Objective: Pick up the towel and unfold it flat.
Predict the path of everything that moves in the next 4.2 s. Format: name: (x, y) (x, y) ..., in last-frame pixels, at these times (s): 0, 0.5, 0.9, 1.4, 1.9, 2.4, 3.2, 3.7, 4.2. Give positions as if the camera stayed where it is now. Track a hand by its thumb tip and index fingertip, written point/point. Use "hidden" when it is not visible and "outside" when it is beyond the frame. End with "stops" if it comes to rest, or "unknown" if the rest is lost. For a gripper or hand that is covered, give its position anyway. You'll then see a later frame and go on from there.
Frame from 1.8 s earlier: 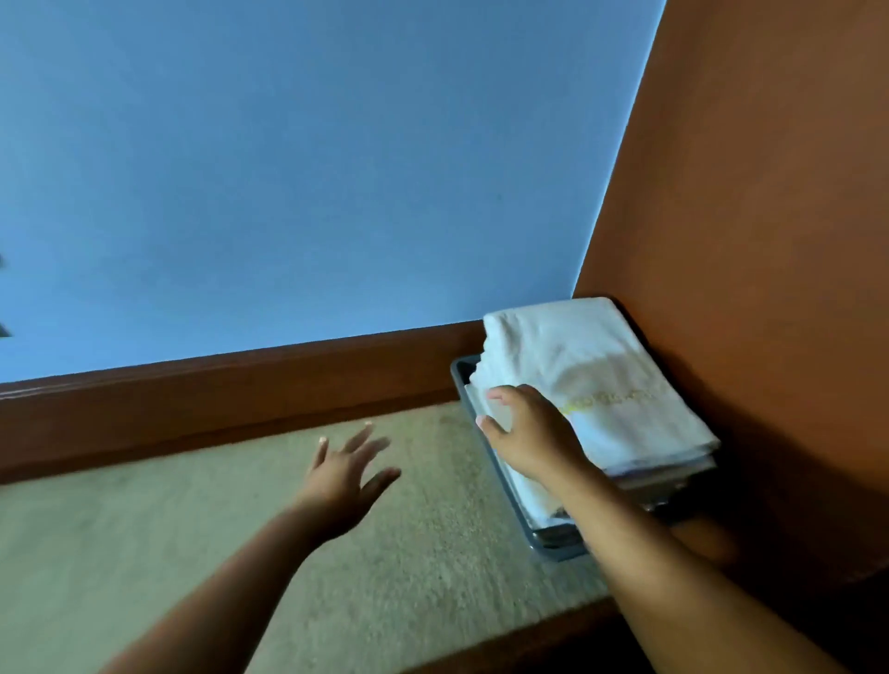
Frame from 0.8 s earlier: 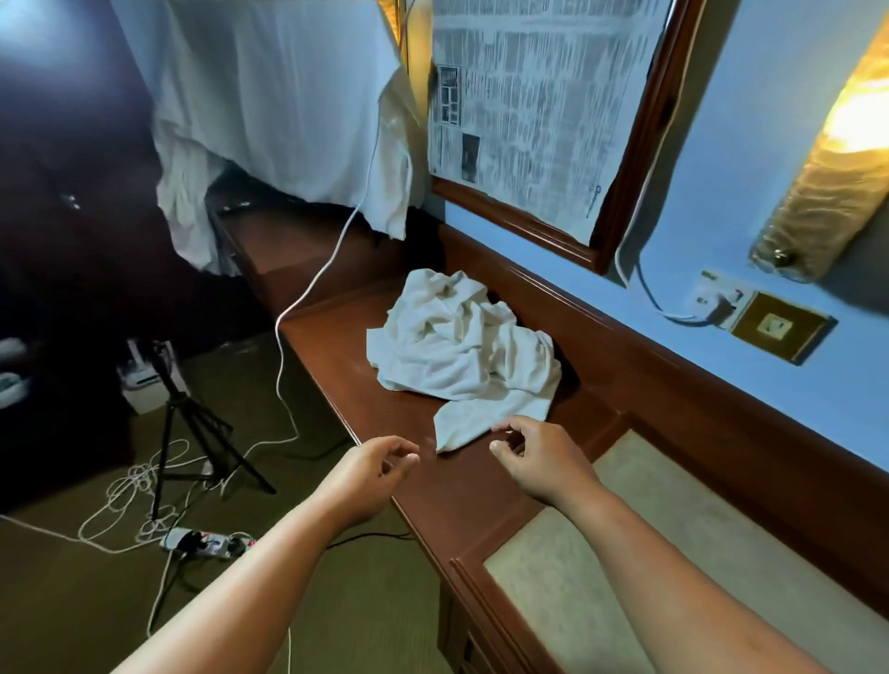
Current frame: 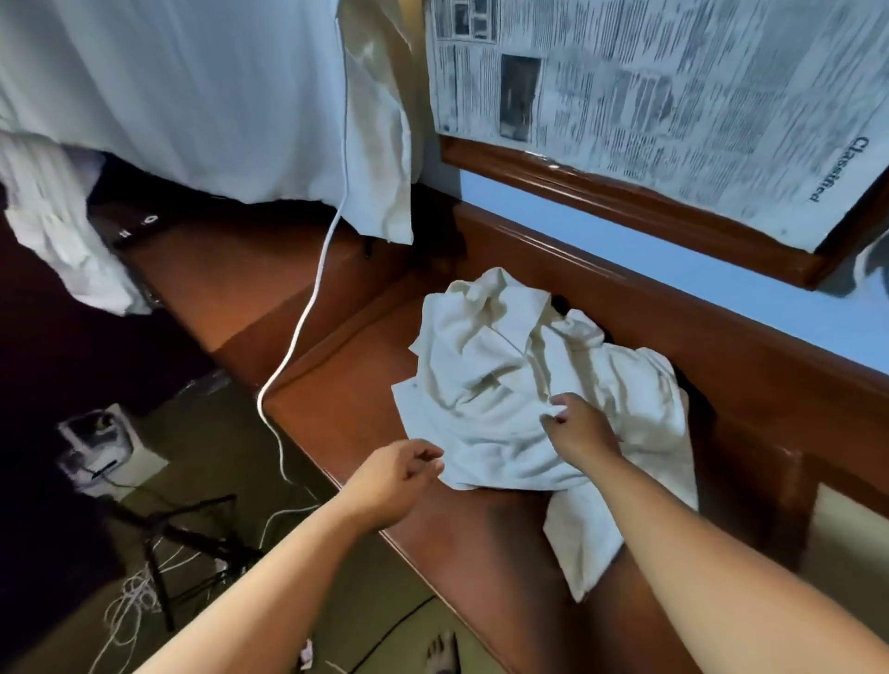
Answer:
white towel: (483, 389) (473, 384) (510, 406) (764, 188) hidden hidden hidden hidden hidden
left hand: (440, 461)/(441, 453) (406, 391)/(409, 358) (492, 412)/(470, 408) outside unknown
right hand: (544, 416)/(550, 404) (489, 331)/(488, 338) (559, 350)/(552, 365) unknown

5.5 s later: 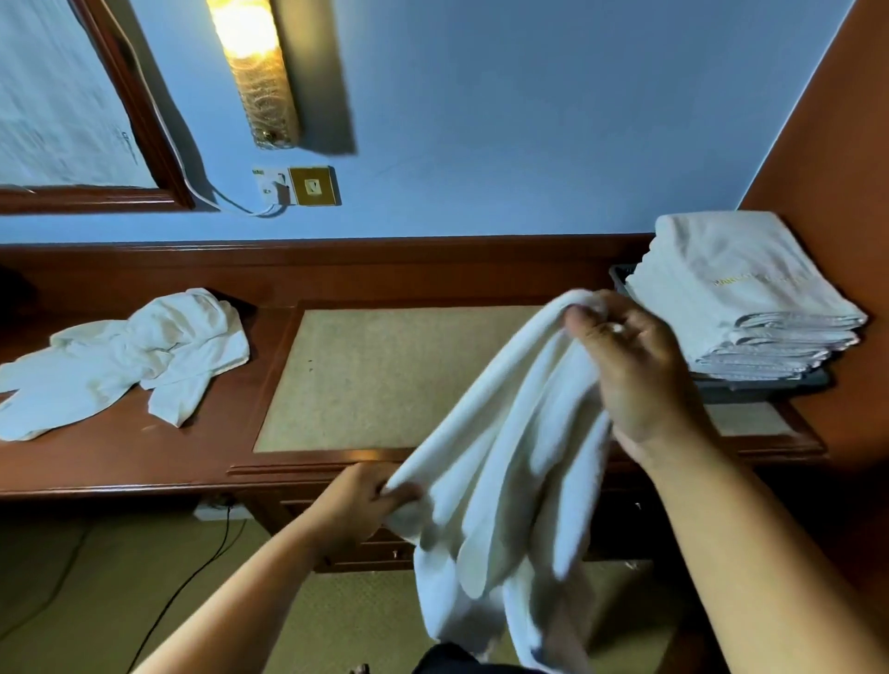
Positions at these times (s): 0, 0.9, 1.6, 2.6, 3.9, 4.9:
white towel: (511, 479) (493, 497) (501, 551) (467, 587) (484, 573) (430, 501)
left hand: (416, 487)/(410, 499) (336, 413)/(329, 428) (418, 391)/(430, 398) (482, 429)/(471, 435) (495, 418)/(493, 418) (336, 327)/(339, 345)
right hand: (568, 311)/(565, 314) (612, 381)/(608, 376) (591, 408)/(592, 391) (494, 426)/(490, 411) (509, 447)/(499, 463) (565, 487)/(607, 487)

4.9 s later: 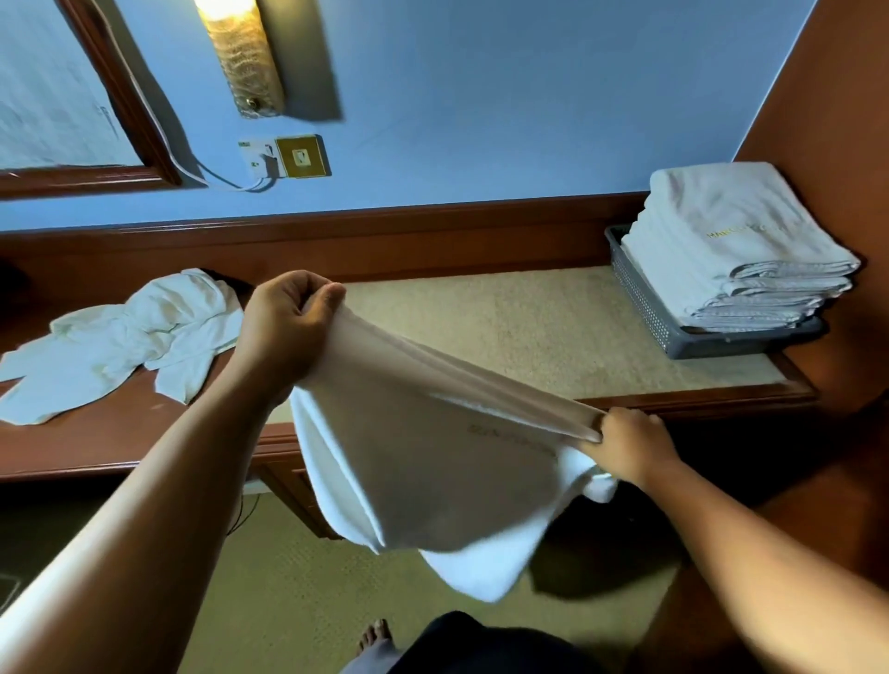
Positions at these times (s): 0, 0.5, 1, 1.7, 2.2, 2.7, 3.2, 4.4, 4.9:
white towel: (438, 452) (419, 521) (466, 494) (474, 500) (502, 488) (491, 521) (440, 550) (435, 503) (403, 428)
left hand: (336, 285)/(340, 302) (448, 354)/(471, 348) (458, 388)/(462, 409) (496, 428)/(497, 418) (445, 520)/(420, 534) (361, 505)/(360, 521) (465, 457)/(438, 481) (213, 491)/(220, 479) (216, 366)/(205, 355)
right hand: (566, 436)/(606, 435) (421, 462)/(445, 399) (501, 355)/(493, 382) (550, 379)/(536, 396) (566, 365)/(556, 373) (539, 433)/(563, 410) (446, 488)/(437, 425) (633, 420)/(629, 421) unknown

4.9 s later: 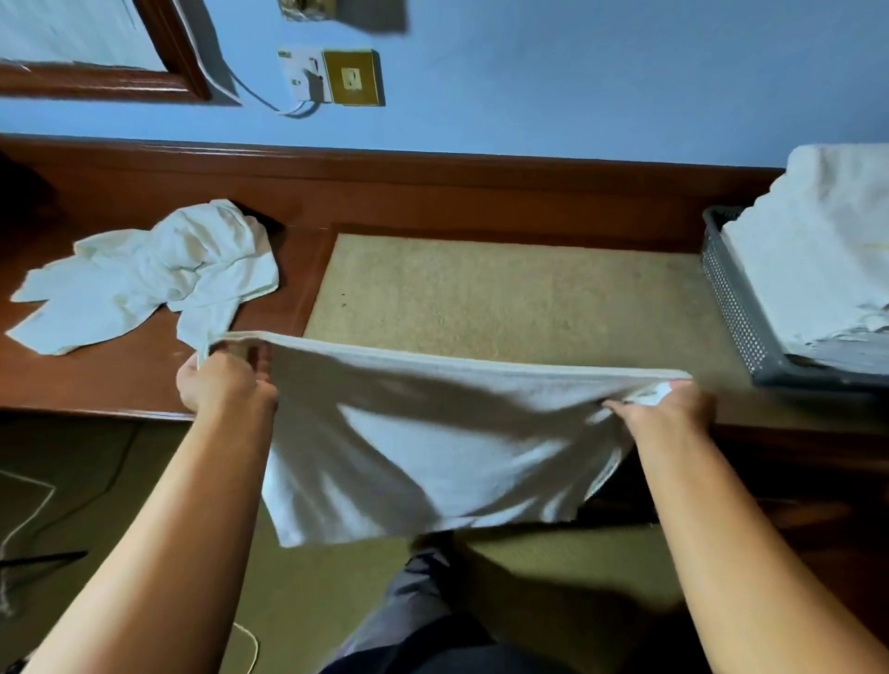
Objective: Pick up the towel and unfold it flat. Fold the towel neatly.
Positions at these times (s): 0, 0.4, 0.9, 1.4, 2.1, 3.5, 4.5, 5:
white towel: (438, 438) (473, 330) (463, 336) (457, 328) (497, 333) (508, 322) (505, 335) (489, 333)
left hand: (232, 346)/(220, 330) (304, 163)/(293, 159) (406, 338)/(407, 322) (452, 373)/(456, 357) (545, 401)/(540, 384) (557, 349)/(544, 323) (388, 410)/(378, 388) (327, 392)/(303, 394)

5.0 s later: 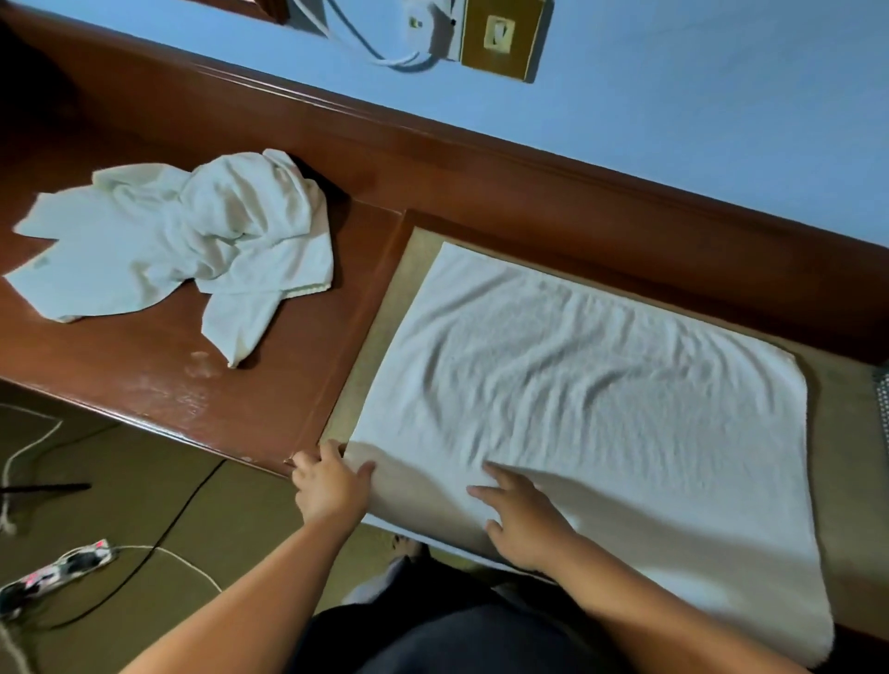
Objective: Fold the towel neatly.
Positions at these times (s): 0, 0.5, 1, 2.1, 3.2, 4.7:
white towel: (590, 438) (564, 396) (613, 425) (657, 504) (676, 464) (648, 453)
left hand: (370, 463)/(341, 455) (369, 506)/(352, 502) (449, 569)/(448, 548) outside/(524, 664) (554, 597)/(555, 544) (585, 486)/(576, 436)
right hand: (487, 512)/(468, 478) (406, 457)/(353, 436) (511, 444)/(507, 448) (649, 650)/(664, 626) (627, 595)/(629, 542) (663, 473)/(682, 437)

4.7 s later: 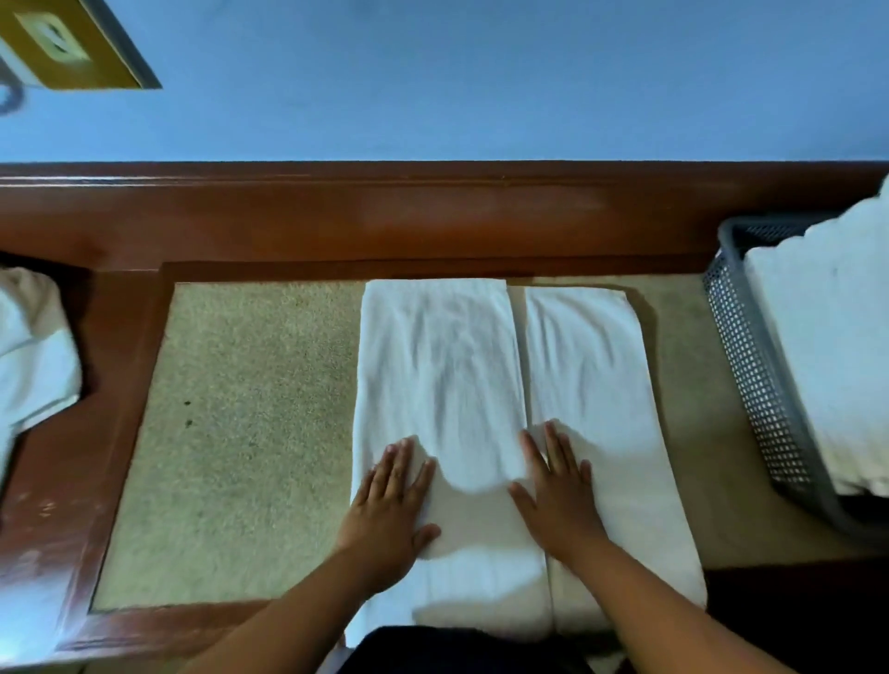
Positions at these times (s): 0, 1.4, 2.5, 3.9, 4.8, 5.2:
white towel: (507, 452) (526, 491) (461, 491) (453, 467) (453, 435) (452, 455)
left hand: (431, 531)/(419, 469) (428, 632)/(433, 590) outside/(441, 663) (437, 560)/(413, 494) (412, 294)/(404, 307) (402, 454)/(357, 422)
right hand: (512, 481)/(526, 431) (650, 596)/(660, 582) outside/(533, 653) (491, 555)/(488, 501) (469, 312)/(475, 273) (486, 426)/(533, 406)

